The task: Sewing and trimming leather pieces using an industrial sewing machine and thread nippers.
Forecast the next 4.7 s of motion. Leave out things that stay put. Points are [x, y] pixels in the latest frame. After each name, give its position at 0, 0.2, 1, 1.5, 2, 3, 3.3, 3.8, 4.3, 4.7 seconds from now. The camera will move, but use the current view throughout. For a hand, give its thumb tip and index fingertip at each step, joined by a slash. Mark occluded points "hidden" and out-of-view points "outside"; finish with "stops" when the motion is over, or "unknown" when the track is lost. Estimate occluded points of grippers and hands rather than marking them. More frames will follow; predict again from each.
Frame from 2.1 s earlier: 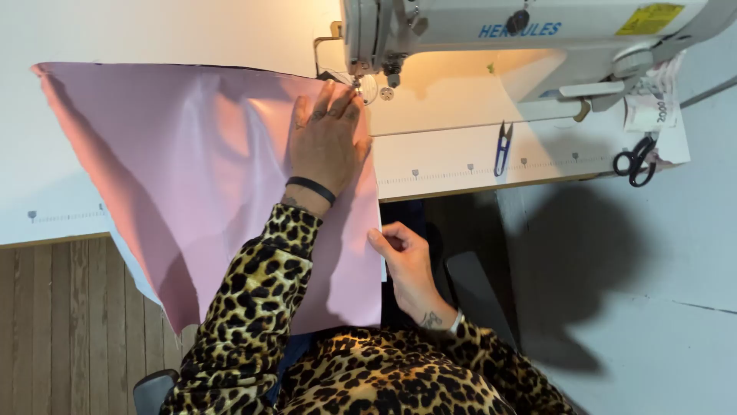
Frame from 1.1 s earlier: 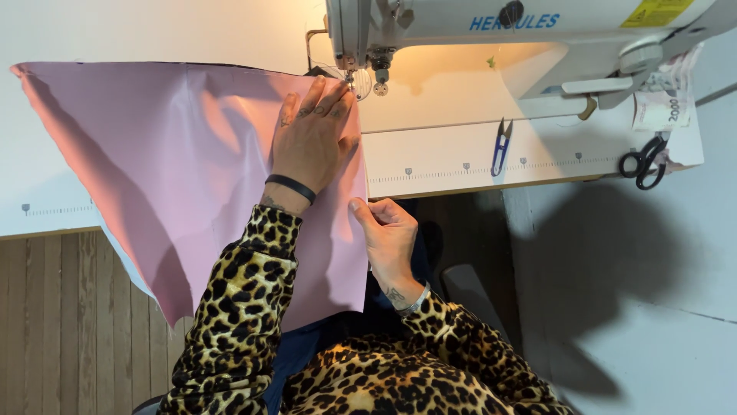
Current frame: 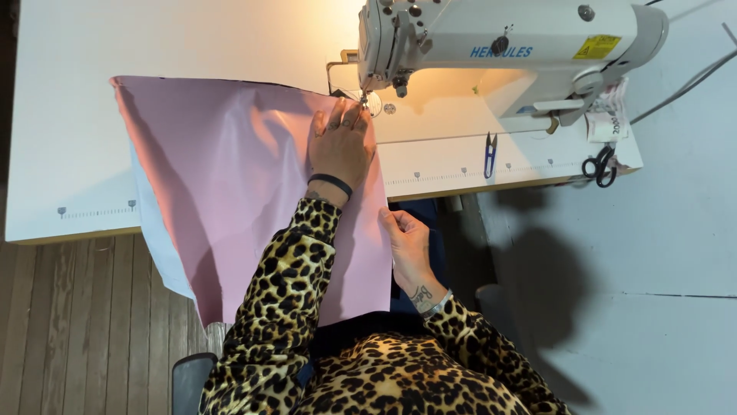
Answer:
right hand: [384, 211]/[379, 221] [384, 212]/[378, 222] [384, 213]/[379, 224] [386, 212]/[382, 222] [389, 211]/[384, 220] [388, 208]/[383, 217] [385, 207]/[380, 216] [516, 120]/[526, 105] [526, 136]/[527, 113] [527, 134]/[529, 109]

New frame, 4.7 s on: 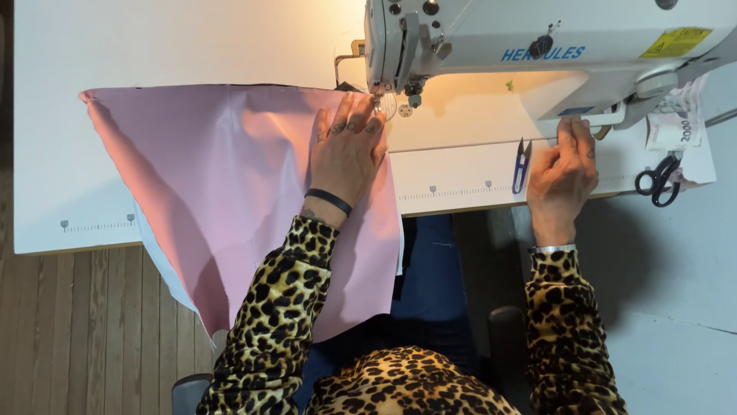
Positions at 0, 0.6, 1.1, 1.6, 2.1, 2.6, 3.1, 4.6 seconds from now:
pink leather panel with pale backing layer: [253, 197] [248, 196] [251, 199] [256, 197] [262, 199] [277, 200] [275, 214] [258, 211]
white sewing machine reverse lever: [594, 120] [592, 118] [619, 113] stops
left hand: [381, 146]/[381, 114] [380, 148]/[379, 115] [377, 150]/[377, 119] [382, 148]/[383, 112] [396, 256]/[396, 216] [380, 322]/[391, 283] [392, 331]/[401, 293] [369, 223]/[381, 210]
right hand: [560, 148]/[565, 118] [556, 146]/[564, 117] [541, 163]/[558, 133] [402, 257]/[398, 253] [403, 262]/[393, 262] [416, 260]/[401, 258] [409, 265]/[401, 252] [394, 270]/[379, 266]

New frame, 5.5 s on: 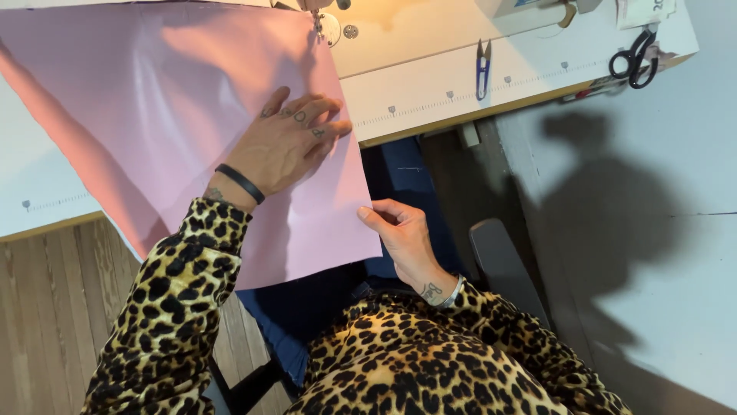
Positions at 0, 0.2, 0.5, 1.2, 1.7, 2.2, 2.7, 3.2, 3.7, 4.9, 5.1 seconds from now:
pink leather panel with pale backing layer: [207, 129] [209, 127] [202, 132] [204, 141] [204, 139] [201, 133] [199, 120] [186, 106] [164, 96] [155, 67] [159, 62]
left hand: [328, 139]/[343, 130] [331, 148]/[348, 132] [340, 163]/[344, 134] [336, 98]/[323, 60] [321, 87]/[321, 59] [320, 81]/[320, 53] [312, 57]/[317, 35] [303, 43]/[308, 23] [295, 22]/outside [274, 153]/[291, 107] [284, 163]/[303, 114]
right hand: [363, 211]/[359, 208] [362, 202]/[362, 194] [361, 208]/[360, 205] [364, 206]/[363, 207] [366, 200]/[366, 201] [364, 195]/[364, 195] [365, 176]/[363, 178] [353, 161]/[351, 161] [338, 142]/[339, 143] [346, 136]/[354, 117] [338, 145]/[328, 115]

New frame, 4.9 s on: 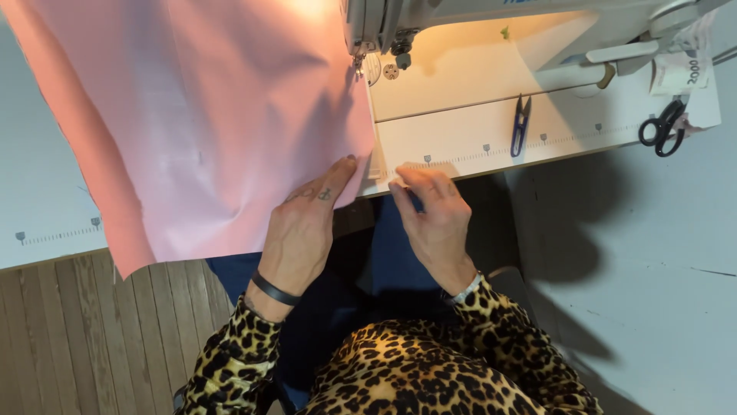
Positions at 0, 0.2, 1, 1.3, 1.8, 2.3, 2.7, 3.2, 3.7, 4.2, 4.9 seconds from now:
pink leather panel with pale backing layer: [213, 113] [218, 109] [209, 104] [215, 100] [219, 95] [215, 97] [215, 103] [220, 126] [215, 125] [219, 118] [212, 101]
left hand: [324, 202]/[346, 159] [335, 214]/[359, 169] [340, 202]/[355, 151] [354, 189]/[362, 139] [345, 197]/[369, 156] [339, 206]/[359, 159] [343, 230]/[357, 173] [347, 218]/[359, 173] [343, 218]/[357, 171] [343, 216]/[359, 167] [354, 200]/[356, 134]
right hand: [393, 186]/[402, 167] [382, 192]/[378, 165] [374, 200]/[372, 175] [365, 207]/[370, 184] [367, 201]/[372, 184] [372, 204]/[369, 178] [370, 205]/[371, 183] [377, 213]/[379, 184] [375, 213]/[377, 182] [375, 207]/[377, 180] [366, 192]/[377, 158]

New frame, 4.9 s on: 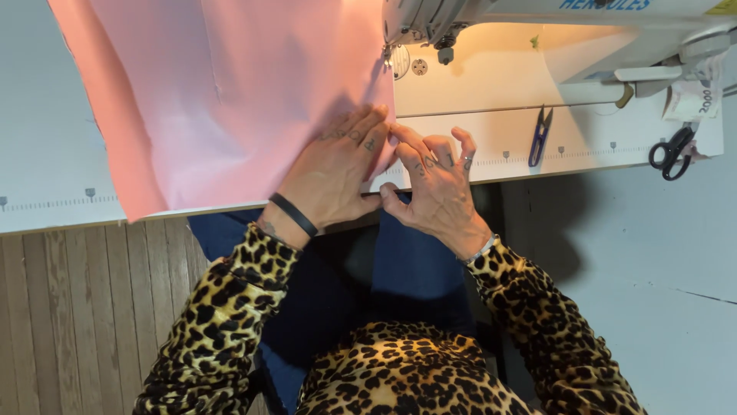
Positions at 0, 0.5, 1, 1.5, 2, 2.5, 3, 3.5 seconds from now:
pink leather panel with pale backing layer: [234, 78] [227, 55] [231, 30] [231, 6] [228, 14] [226, 23] [238, 17] [233, 14]
white sewing machine reverse lever: [647, 74] [647, 74] [647, 74] [647, 74] [655, 62] [651, 63] [632, 90] [649, 69]
left hand: [374, 194]/[381, 126] [388, 176]/[379, 96] [393, 140]/[384, 57] [392, 137]/[379, 47] [379, 107]/[379, 60] [369, 98]/[378, 62] [366, 93]/[380, 62] [365, 97]/[381, 72]
right hand: [386, 186]/[402, 152] [387, 157]/[398, 116] [397, 124]/[398, 84] [489, 109]/[514, 77] [604, 97]/[631, 74] [602, 101]/[625, 72] [607, 117]/[599, 101] [599, 109]/[622, 77]

